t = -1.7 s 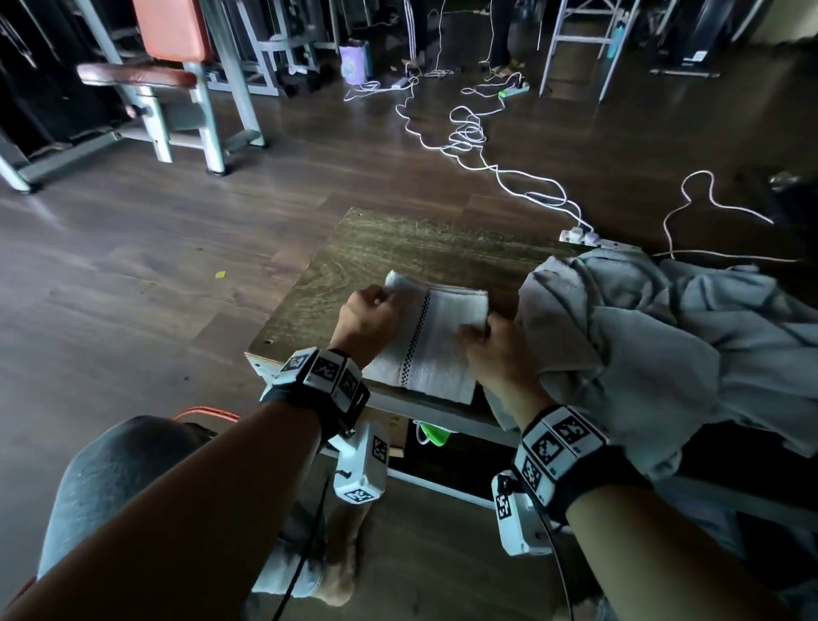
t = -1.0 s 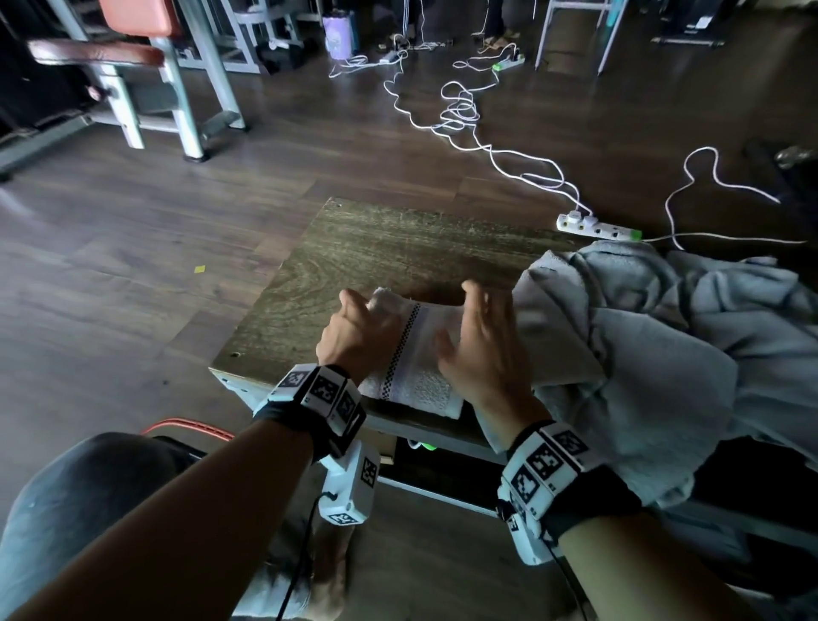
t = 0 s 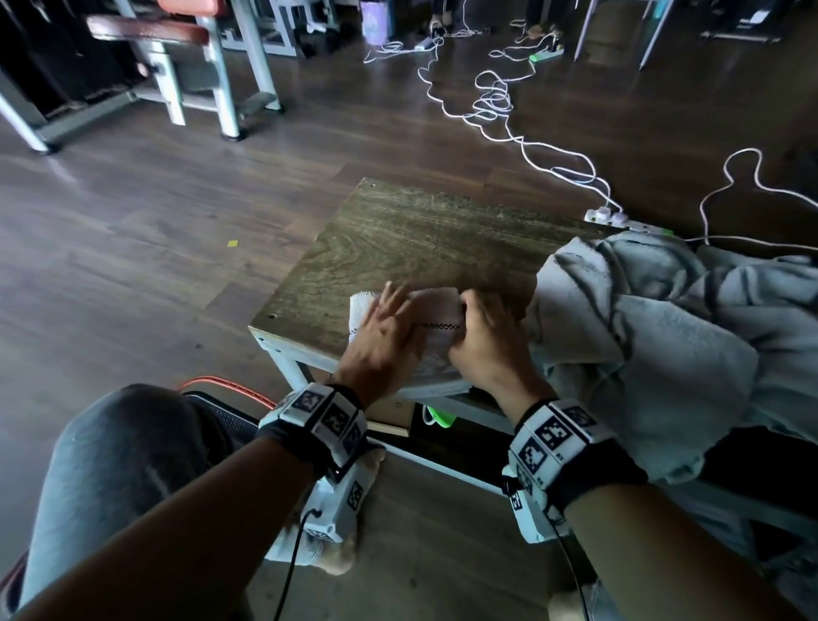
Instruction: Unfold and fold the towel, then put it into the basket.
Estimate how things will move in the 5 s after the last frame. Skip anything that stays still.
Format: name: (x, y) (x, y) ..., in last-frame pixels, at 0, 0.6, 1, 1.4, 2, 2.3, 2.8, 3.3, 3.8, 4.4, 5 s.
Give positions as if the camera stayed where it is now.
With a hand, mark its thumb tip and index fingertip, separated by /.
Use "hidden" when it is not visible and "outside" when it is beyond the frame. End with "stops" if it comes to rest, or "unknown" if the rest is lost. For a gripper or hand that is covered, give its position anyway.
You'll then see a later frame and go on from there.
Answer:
white towel with checkered stripe: (415, 335) (399, 332) (395, 337) (401, 336) (387, 339) (250, 384) (117, 532) (170, 556) (182, 549) (191, 549) (194, 553)
left hand: (422, 328)/(424, 298) (393, 326)/(393, 294) (381, 327)/(342, 297) (385, 324)/(334, 310) (360, 326)/(335, 333) (225, 352)/(203, 360) (98, 548)/(47, 551) (131, 593)/(112, 596) (150, 574)/(104, 587) (161, 572)/(154, 563) (181, 567)/(161, 565)
right hand: (454, 336)/(455, 303) (397, 323)/(407, 292) (419, 326)/(445, 291) (417, 327)/(464, 304) (415, 312)/(427, 293) (313, 338)/(327, 311) (174, 480)/(171, 453) (200, 526)/(209, 509) (198, 516)/(206, 512) (200, 519)/(215, 499) (197, 528)/(200, 524)

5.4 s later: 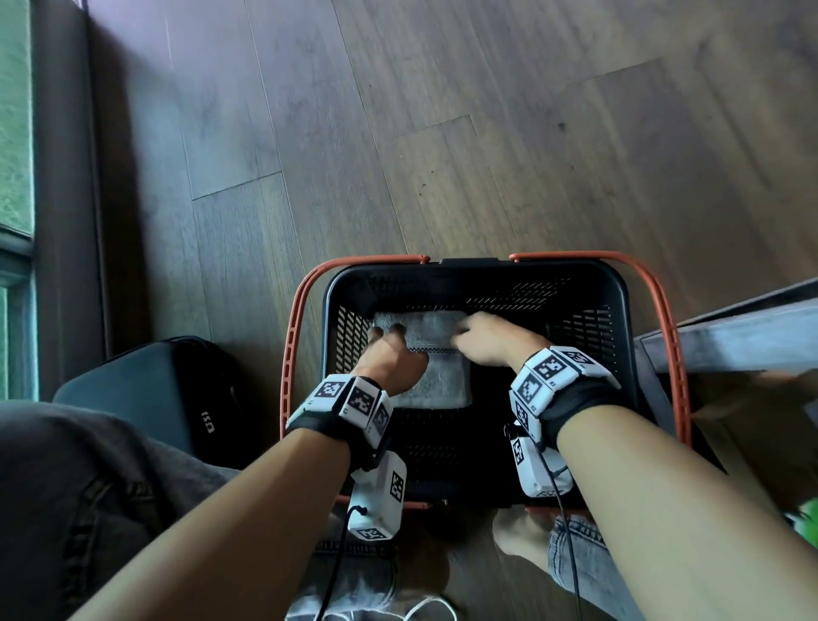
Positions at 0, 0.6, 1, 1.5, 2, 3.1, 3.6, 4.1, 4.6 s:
white towel with checkered stripe: (429, 359) (479, 569) hidden hidden hidden hidden hidden hidden hidden
left hand: (420, 355)/(404, 334) (661, 342)/(607, 367) unknown
right hand: (455, 339)/(454, 343) outside unknown

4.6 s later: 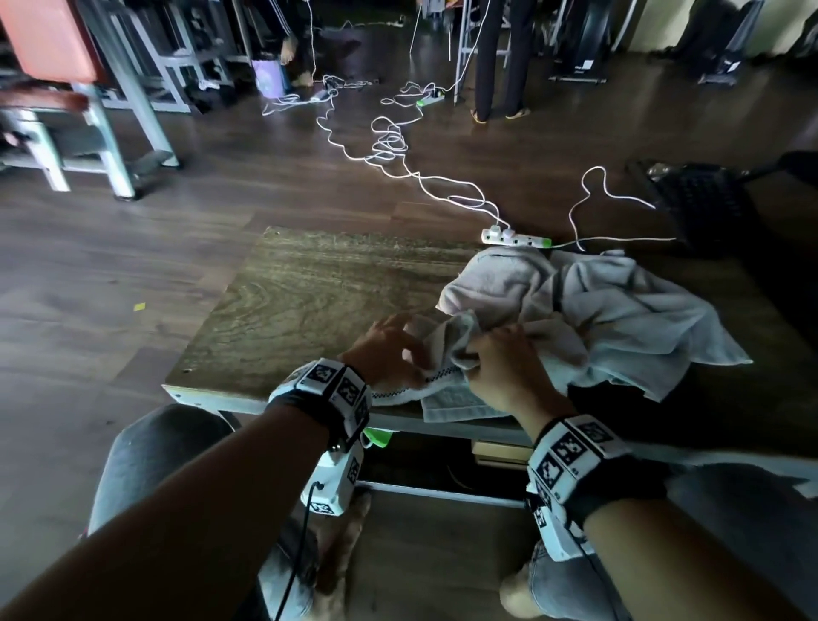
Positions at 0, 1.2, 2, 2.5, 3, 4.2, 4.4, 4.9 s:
white towel with checkered stripe: (450, 362) (416, 345) (375, 135) (397, 146) (389, 131) (375, 222) (360, 257) (347, 483)
left hand: (420, 386)/(424, 374) (372, 327)/(361, 329) (390, 149)/(367, 165) (320, 130)/(316, 128) (321, 70)/(314, 74) (295, 259)/(287, 256) (283, 271)/(271, 268) (268, 367)/(250, 370)
right hand: (465, 368)/(466, 367) (493, 323)/(500, 336) (405, 164)/(404, 175) (488, 138)/(491, 150) (478, 125)/(479, 109) (462, 258)/(476, 269) (476, 266)/(485, 278) (514, 360)/(526, 371)

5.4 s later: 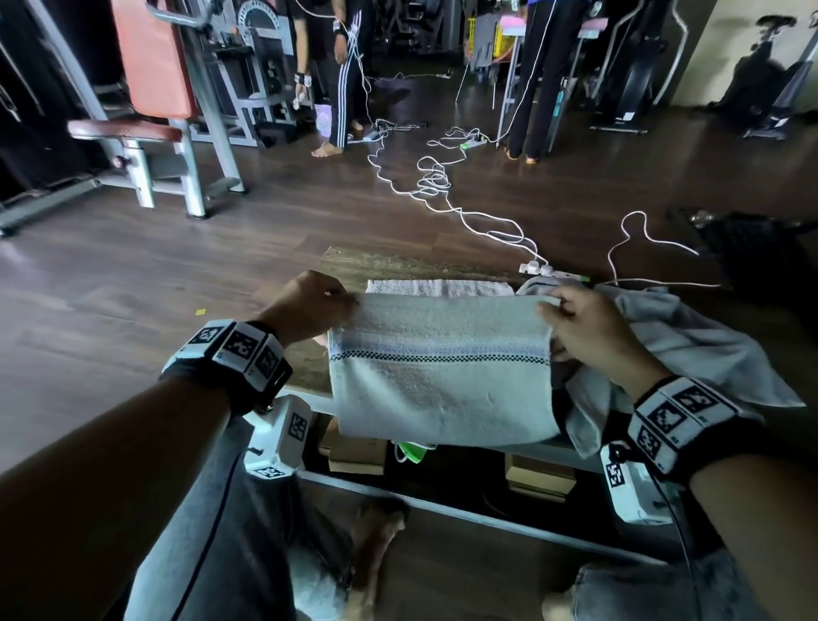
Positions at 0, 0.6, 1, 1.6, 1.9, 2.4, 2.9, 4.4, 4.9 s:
white towel with checkered stripe: (441, 362) (442, 342) (442, 349) (457, 334) (452, 356) (452, 362) (457, 359) (466, 361) (466, 352)
left hand: (356, 300)/(350, 309) (380, 264)/(372, 274) (379, 284)/(376, 280) (451, 295)/(456, 255) (477, 333)/(474, 323) (504, 311)/(481, 334) (476, 311)/(482, 304) (492, 334)/(483, 330) (451, 343)/(452, 332)
right hand: (537, 302)/(535, 302) (491, 264)/(499, 268) (490, 284)/(490, 282) (481, 284)/(485, 281) (502, 336)/(504, 331) (489, 336)/(490, 333) (487, 318)/(488, 314) (492, 324)/(498, 322) (516, 304)/(522, 303)

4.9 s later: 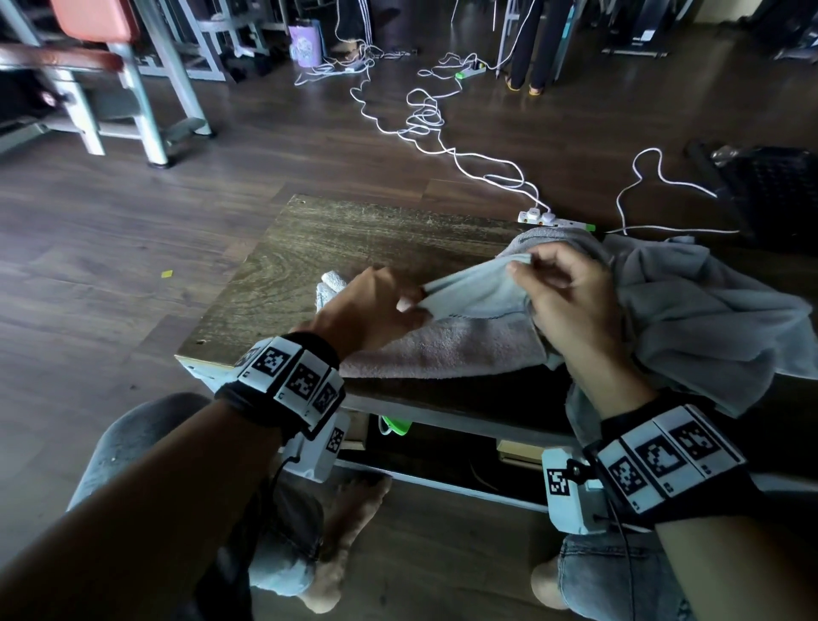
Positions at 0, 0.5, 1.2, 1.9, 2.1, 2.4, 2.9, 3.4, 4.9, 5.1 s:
white towel with checkered stripe: (447, 327) (446, 310) (452, 311) (372, 123) (380, 189) (386, 332) (386, 318) (387, 322) (370, 330) (372, 331)
left hand: (428, 315)/(431, 301) (360, 263)/(349, 269) (341, 243)/(338, 242) (204, 32)/(195, 43) (245, 180)/(243, 179) (260, 353)/(265, 341) (288, 282)/(286, 285) (299, 288)/(295, 286) (276, 336)/(245, 358) (280, 327)/(241, 365)
right hand: (511, 265)/(518, 264) (581, 247)/(591, 246) (594, 249)/(604, 248) (539, 37)/(549, 28) (522, 191)/(531, 191) (512, 338)/(517, 339) (477, 268)/(484, 267) (461, 279)/(467, 277) (478, 345)/(487, 358) (482, 335)/(490, 349)

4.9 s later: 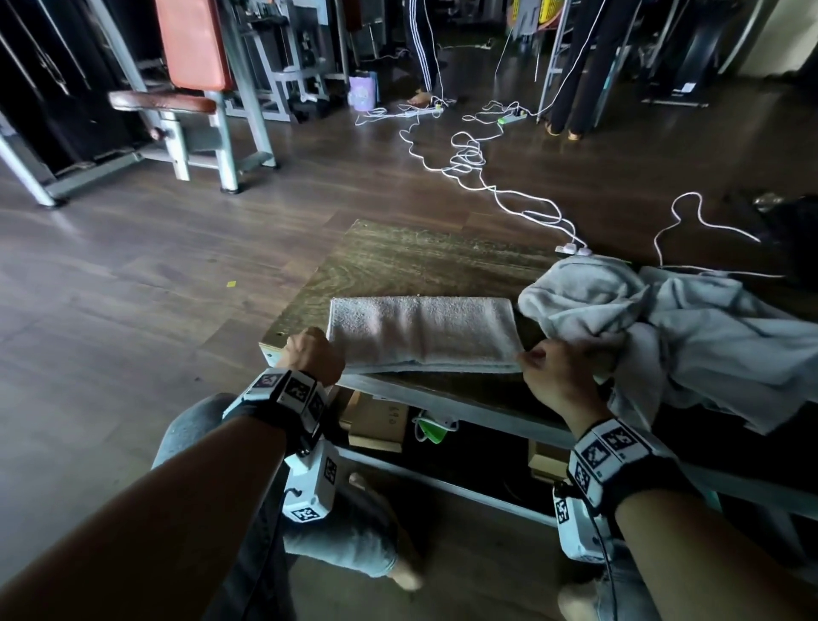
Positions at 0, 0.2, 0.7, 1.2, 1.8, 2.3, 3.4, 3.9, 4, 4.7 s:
white towel with checkered stripe: (424, 333) (427, 333) (424, 338) (435, 341) (429, 342) (431, 342) (433, 342) (444, 325) (445, 314) (443, 325)
left hand: (346, 332)/(316, 350) (351, 323)/(314, 354) (327, 360)/(315, 363) (434, 325)/(433, 317) (420, 330)/(410, 300) (395, 329)/(378, 301) (399, 333)/(417, 337) (395, 318)/(402, 330) (406, 300)/(401, 319) (414, 307)/(397, 322)
right hand: (519, 353)/(527, 366) (523, 344)/(530, 357) (525, 365)/(534, 369) (452, 334)/(450, 326) (450, 333)/(455, 306) (475, 333)/(486, 311) (460, 431)/(448, 372) (479, 321)/(472, 320) (475, 305)/(476, 318) (474, 309)/(493, 311)

